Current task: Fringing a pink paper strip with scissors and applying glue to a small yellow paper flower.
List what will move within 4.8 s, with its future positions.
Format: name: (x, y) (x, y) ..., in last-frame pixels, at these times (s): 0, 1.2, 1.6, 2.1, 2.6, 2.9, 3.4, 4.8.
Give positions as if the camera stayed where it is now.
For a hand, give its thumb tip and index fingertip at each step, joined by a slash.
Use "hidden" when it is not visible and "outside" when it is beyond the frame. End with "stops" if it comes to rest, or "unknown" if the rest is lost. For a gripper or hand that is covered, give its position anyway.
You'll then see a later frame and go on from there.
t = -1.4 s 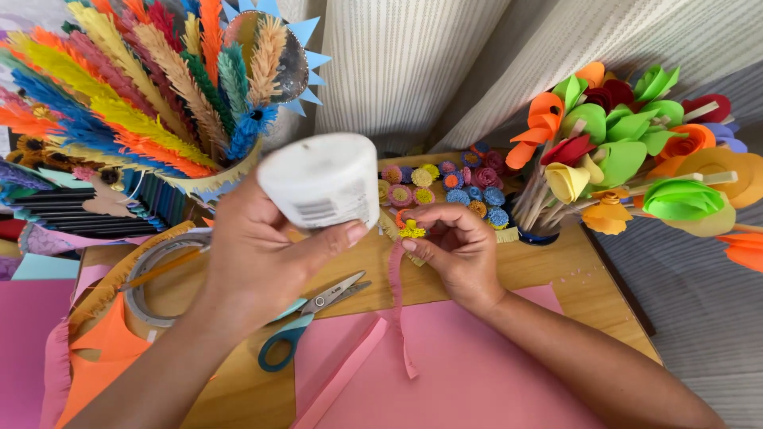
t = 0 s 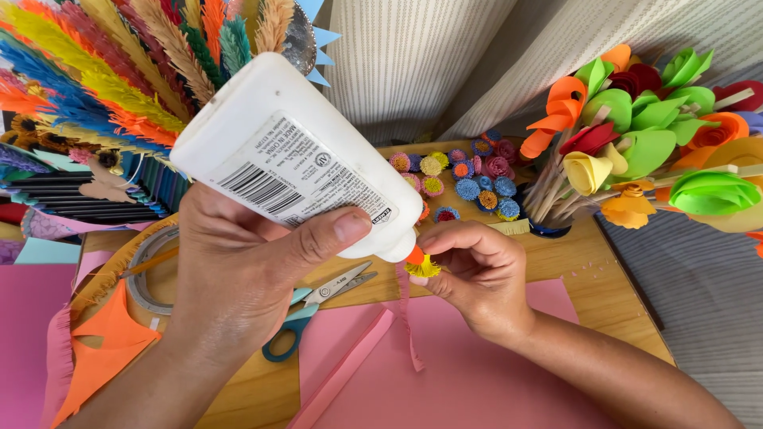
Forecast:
white glue bottle with orange nozzle: (304, 163) (302, 171) (317, 194) (392, 230) (294, 200) (317, 208) (348, 178) (338, 179)
small yellow fringed paper flower: (422, 267) (430, 271) (430, 267) (436, 261) (444, 254) (439, 258) (450, 223) (451, 202)
left hand: (360, 221)/(341, 200) (381, 236)/(366, 220) (402, 264)/(380, 223) (364, 248)/(378, 188) (331, 216)/(333, 208) (330, 228)/(330, 230) (338, 201)/(343, 212) (438, 272)/(427, 278)
right hand: (413, 281)/(428, 251) (416, 289)/(433, 257) (419, 286)/(435, 254) (434, 253)/(452, 221) (453, 246)/(471, 240) (450, 252)/(461, 247) (452, 220)/(464, 202) (441, 214)/(461, 191)

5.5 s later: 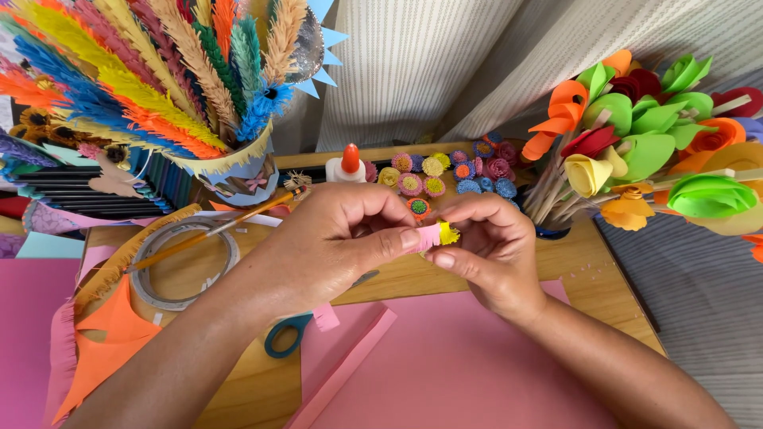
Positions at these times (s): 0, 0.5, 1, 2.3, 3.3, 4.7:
fringed pink paper strip: (426, 237) (400, 242) (390, 241) (402, 255) (434, 245) hidden
left hand: (421, 236)/(413, 253) (440, 252)/(429, 258) (439, 247)/(426, 256) (443, 250)/(428, 260) (431, 250)/(438, 254) (436, 240)/(418, 248)
right hand: (437, 259)/(447, 223) (436, 258)/(448, 226) (446, 268)/(450, 230) (456, 259)/(461, 213) (445, 259)/(459, 201) (451, 256)/(456, 239)

